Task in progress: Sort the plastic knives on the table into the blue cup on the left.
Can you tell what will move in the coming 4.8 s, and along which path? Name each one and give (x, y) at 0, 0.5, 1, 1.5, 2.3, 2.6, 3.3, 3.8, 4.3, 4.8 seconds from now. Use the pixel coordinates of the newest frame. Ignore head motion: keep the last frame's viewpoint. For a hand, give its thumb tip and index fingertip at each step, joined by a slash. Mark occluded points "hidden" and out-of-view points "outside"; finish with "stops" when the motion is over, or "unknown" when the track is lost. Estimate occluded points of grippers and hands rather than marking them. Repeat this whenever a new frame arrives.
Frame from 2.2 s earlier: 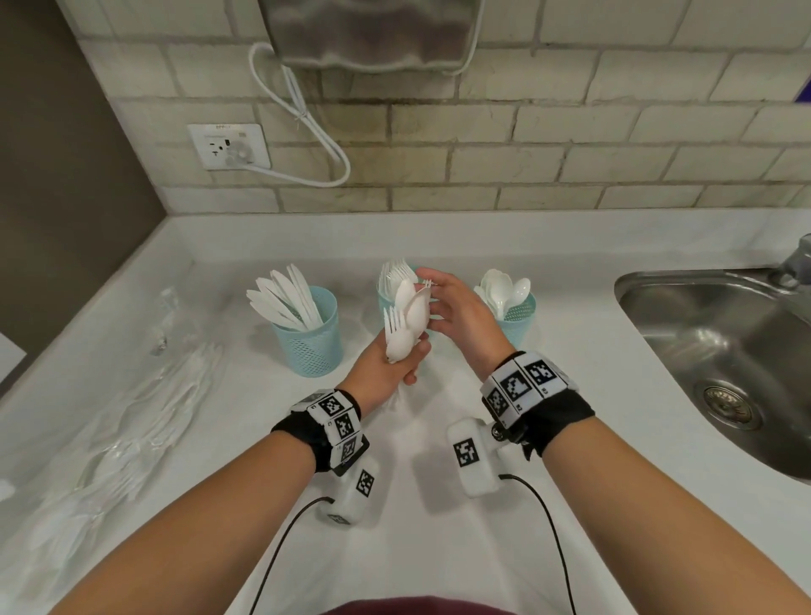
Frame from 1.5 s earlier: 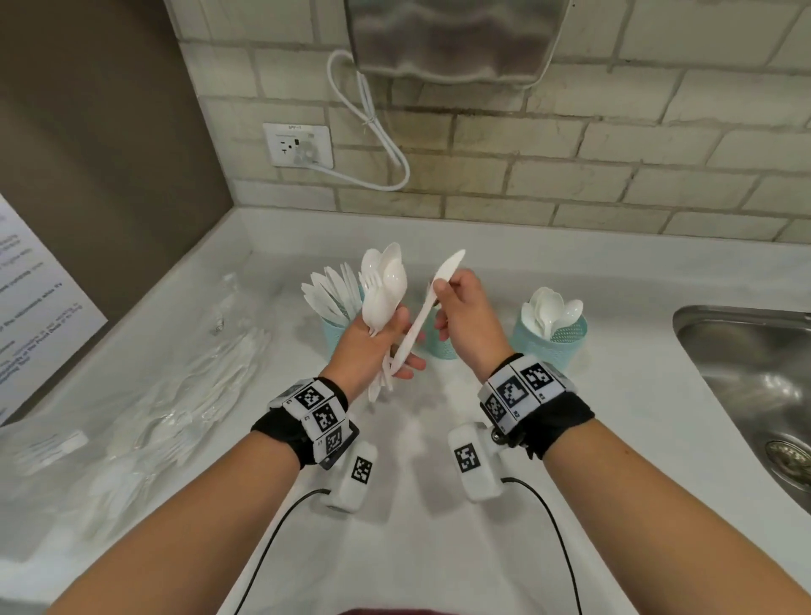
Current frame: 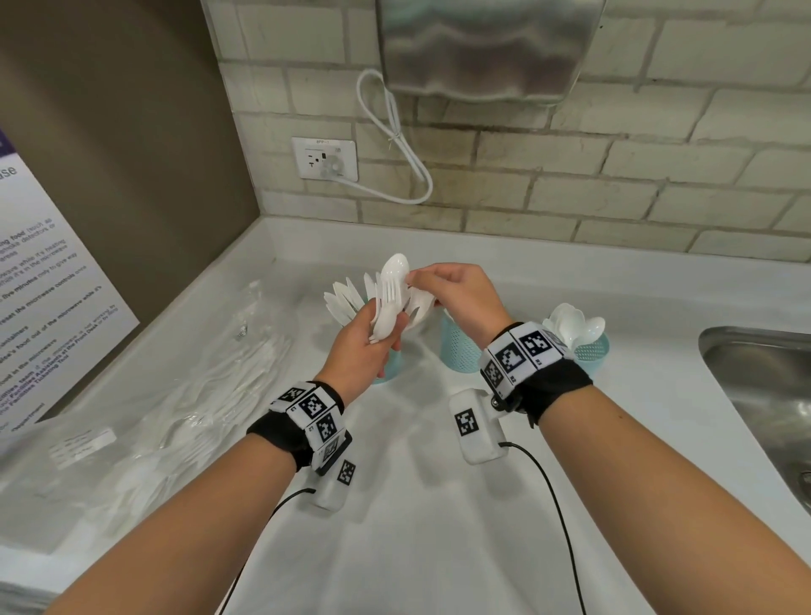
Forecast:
bunch of white plastic cutlery: (389, 302) (376, 295) (360, 299) (337, 283) (401, 289) (414, 292) (464, 281) (461, 285) (429, 274) (437, 273)
white plastic knife: (416, 307) (405, 318) (420, 250) (392, 314) hidden hidden hidden hidden hidden hidden
white plastic fork: hidden hidden hidden hidden hidden hidden (488, 275) (484, 292) (507, 270) (485, 301)
left hand: (401, 312)/(403, 305) (395, 302)/(397, 298) (371, 312)/(375, 311) (347, 297)/(346, 294) (391, 321)/(390, 295) (426, 319)/(406, 303) (456, 302)/(456, 301) (458, 298)/(457, 303) (438, 298)/(433, 295) (435, 308)/(430, 293)
right hand: (405, 276)/(400, 282) (404, 289)/(401, 282) (455, 208)/(446, 189) (392, 265)/(402, 256) (401, 287)/(408, 298) (430, 280)/(439, 282) (493, 263)/(492, 242) (499, 274)/(500, 269) (534, 230)/(519, 222) (499, 276)/(485, 265)

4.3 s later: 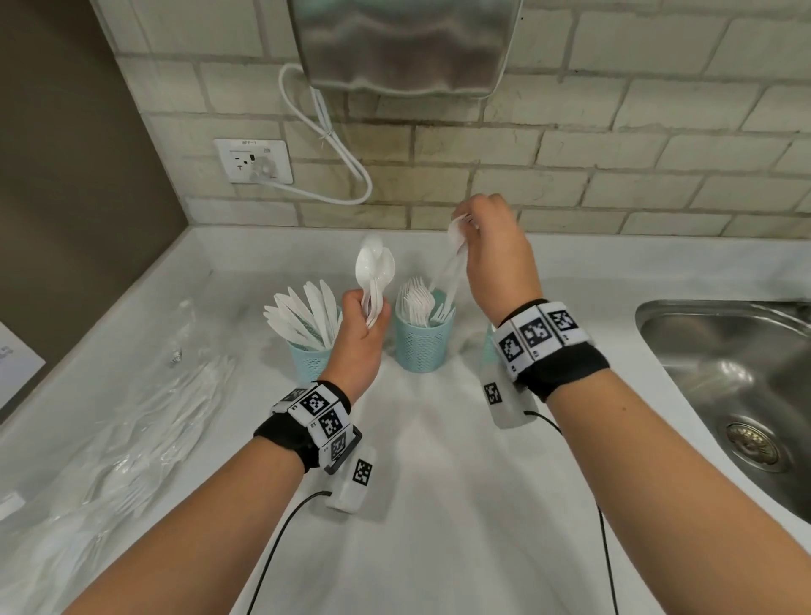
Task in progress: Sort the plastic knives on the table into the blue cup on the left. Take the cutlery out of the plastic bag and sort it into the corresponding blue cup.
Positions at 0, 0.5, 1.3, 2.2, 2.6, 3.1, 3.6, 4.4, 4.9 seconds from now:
bunch of white plastic cutlery: (374, 279) (382, 277) (419, 295) (610, 265) (559, 284) (533, 321) hidden hidden hidden
clear plastic bag of cutlery: (120, 459) (120, 459) (120, 459) (120, 459) (120, 459) (120, 459) (120, 459) (74, 518) (299, 448)
white plastic fork: (451, 269) (434, 300) hidden hidden hidden hidden hidden hidden hidden
left hand: (385, 303)/(380, 300) (384, 313)/(376, 298) (432, 309)/(428, 297) (531, 350)/(520, 332) (529, 355)/(521, 346) (528, 355)/(512, 346) (400, 378)/(402, 368) (36, 461)/(82, 446) (278, 413)/(281, 391)
right hand: (474, 227)/(458, 220) (446, 274)/(431, 264) (441, 277)/(424, 261) (570, 276)/(566, 290) (530, 292)/(533, 311) (521, 331)/(552, 311) (443, 347)/(442, 347) outside/(68, 502) (339, 410)/(327, 414)

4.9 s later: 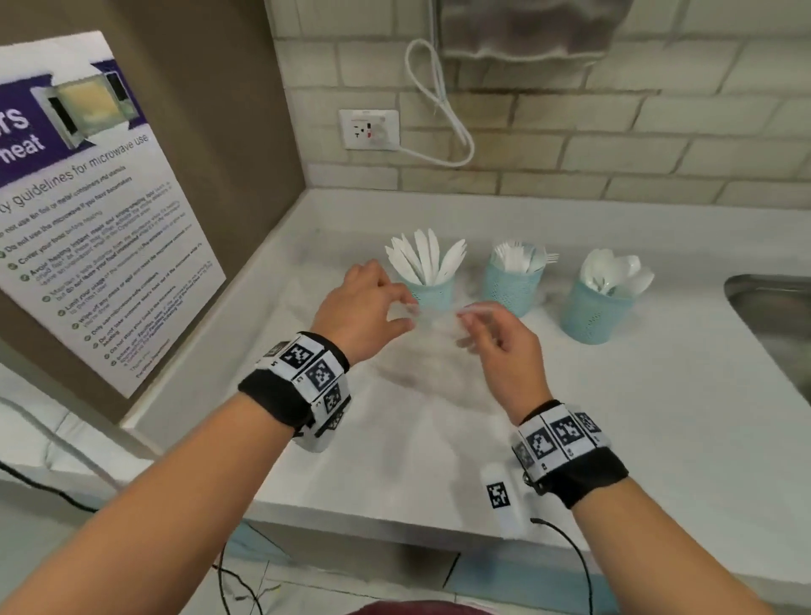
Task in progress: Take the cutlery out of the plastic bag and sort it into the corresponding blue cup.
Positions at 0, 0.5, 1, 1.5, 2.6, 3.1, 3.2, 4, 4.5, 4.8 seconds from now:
clear plastic bag of cutlery: (424, 349) (464, 345) (519, 350) (464, 353) (465, 370) (465, 364) (468, 360) (470, 361) (464, 366) (466, 369)
left hand: (412, 318)/(412, 303) (377, 302)/(375, 303) (376, 284)/(377, 274) (343, 291)/(348, 292) (396, 333)/(401, 312) (430, 339)/(405, 308) (423, 346)/(409, 314) (392, 334)/(382, 320) (397, 347)/(404, 329) (391, 357)/(406, 316)
right hand: (466, 314)/(459, 315) (569, 302)/(561, 279) (386, 281)/(381, 282) (596, 318)/(593, 321) (565, 347)/(570, 331) (552, 331)/(540, 327) (559, 330)/(544, 332) (561, 329)/(568, 333) (568, 347)/(557, 333) (564, 357)/(548, 329)

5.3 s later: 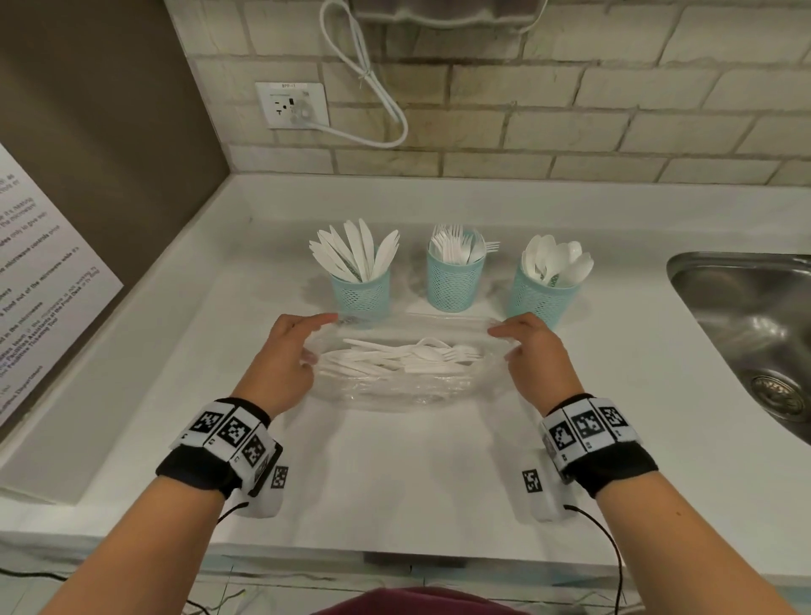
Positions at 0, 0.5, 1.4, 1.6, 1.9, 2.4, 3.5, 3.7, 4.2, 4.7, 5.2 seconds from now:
clear plastic bag of cutlery: (405, 363) (405, 367) (410, 369) (410, 368) (409, 369) (437, 358) stops
bunch of white spoons and forks: hidden hidden hidden hidden (419, 348) (417, 325) (361, 312) (364, 315) (364, 269) (395, 257) (405, 249)
white plastic fork: hidden hidden hidden hidden hidden hidden hidden hidden hidden (421, 253) (435, 272)
left hand: (302, 368)/(337, 317) (331, 397)/(343, 330) (401, 387)/(401, 350) (394, 384)/(399, 347) (394, 383)/(396, 349) (401, 348)/(396, 324) (381, 328)/(379, 315) (382, 343)/(379, 328) (389, 280)/(394, 285) (426, 270)/(424, 275) (431, 252)/(430, 249)
right hand: (520, 353)/(489, 329) (487, 355)/(478, 332) (446, 368)/(433, 338) (450, 383)/(440, 342) (439, 379)/(435, 346) (443, 324)/(434, 292) (376, 285)/(353, 266) (381, 298)/(358, 272) (390, 275)/(371, 248) (411, 245)/(411, 247) (447, 237)/(436, 241)

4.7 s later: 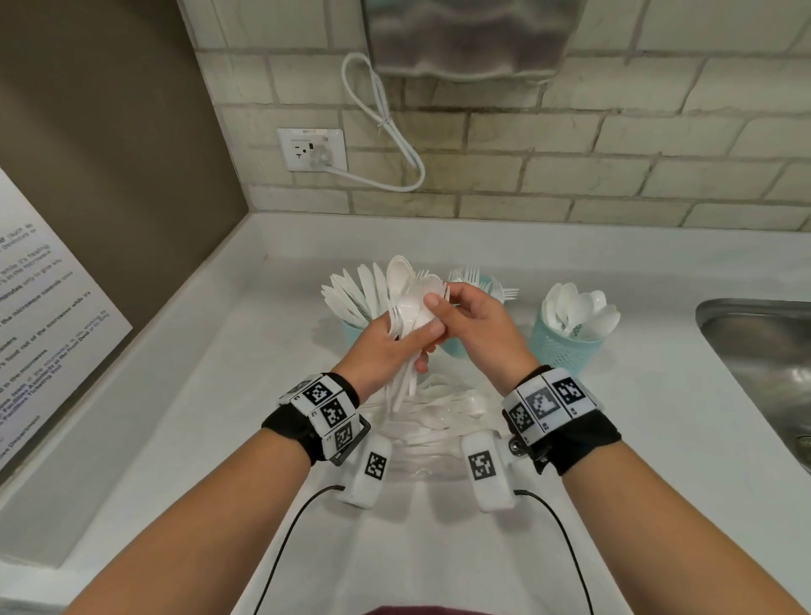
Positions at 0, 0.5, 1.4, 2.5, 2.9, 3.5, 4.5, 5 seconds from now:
bunch of white spoons and forks: (409, 308) (420, 298) (413, 294) (433, 275) (427, 281) (424, 277) (426, 279) (437, 277)
white plastic fork: (437, 304) (451, 323) (469, 295) hidden hidden hidden hidden hidden
left hand: (442, 322)/(440, 326) (448, 303)/(446, 298) (442, 299)/(434, 291) (462, 281)/(452, 275) (450, 287)/(441, 271) (443, 288)/(433, 273) (448, 293)/(429, 282) (452, 292)/(460, 288)
right hand: (427, 297)/(426, 298) (464, 288)/(453, 291) (500, 293)/(477, 256) (463, 267)/(484, 262) (491, 259)/(507, 256) (502, 296)/(486, 286) (526, 217)/(527, 219) (504, 275)/(486, 260)

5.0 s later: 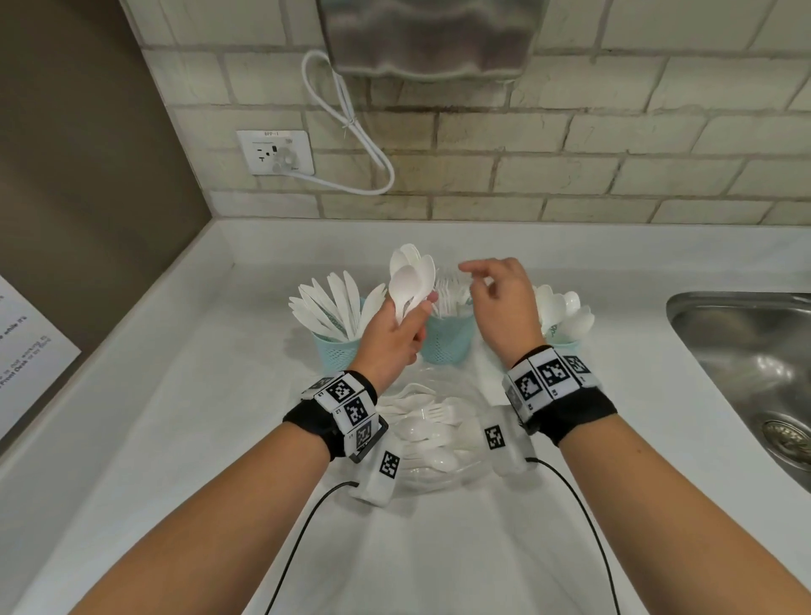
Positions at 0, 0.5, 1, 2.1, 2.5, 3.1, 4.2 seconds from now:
bunch of white spoons and forks: (409, 285) (405, 282) (421, 291) (568, 299) (549, 313) hidden hidden
white plastic fork: hidden (450, 276) (459, 296) hidden hidden hidden hidden
handful of white plastic cutlery: hidden hidden hidden hidden hidden (410, 411) (412, 389)
left hand: (425, 300)/(433, 295) (421, 286)/(435, 305) (436, 304)/(433, 303) (547, 342)/(533, 331) (506, 355)/(507, 349) (379, 441)/(380, 385) (389, 415)/(379, 397)
right hand: (478, 280)/(459, 265) (475, 242)/(478, 231) (479, 295)/(466, 286) (551, 294)/(570, 291) (532, 307)/(538, 297) (449, 419)/(443, 386) (436, 404)/(428, 358)

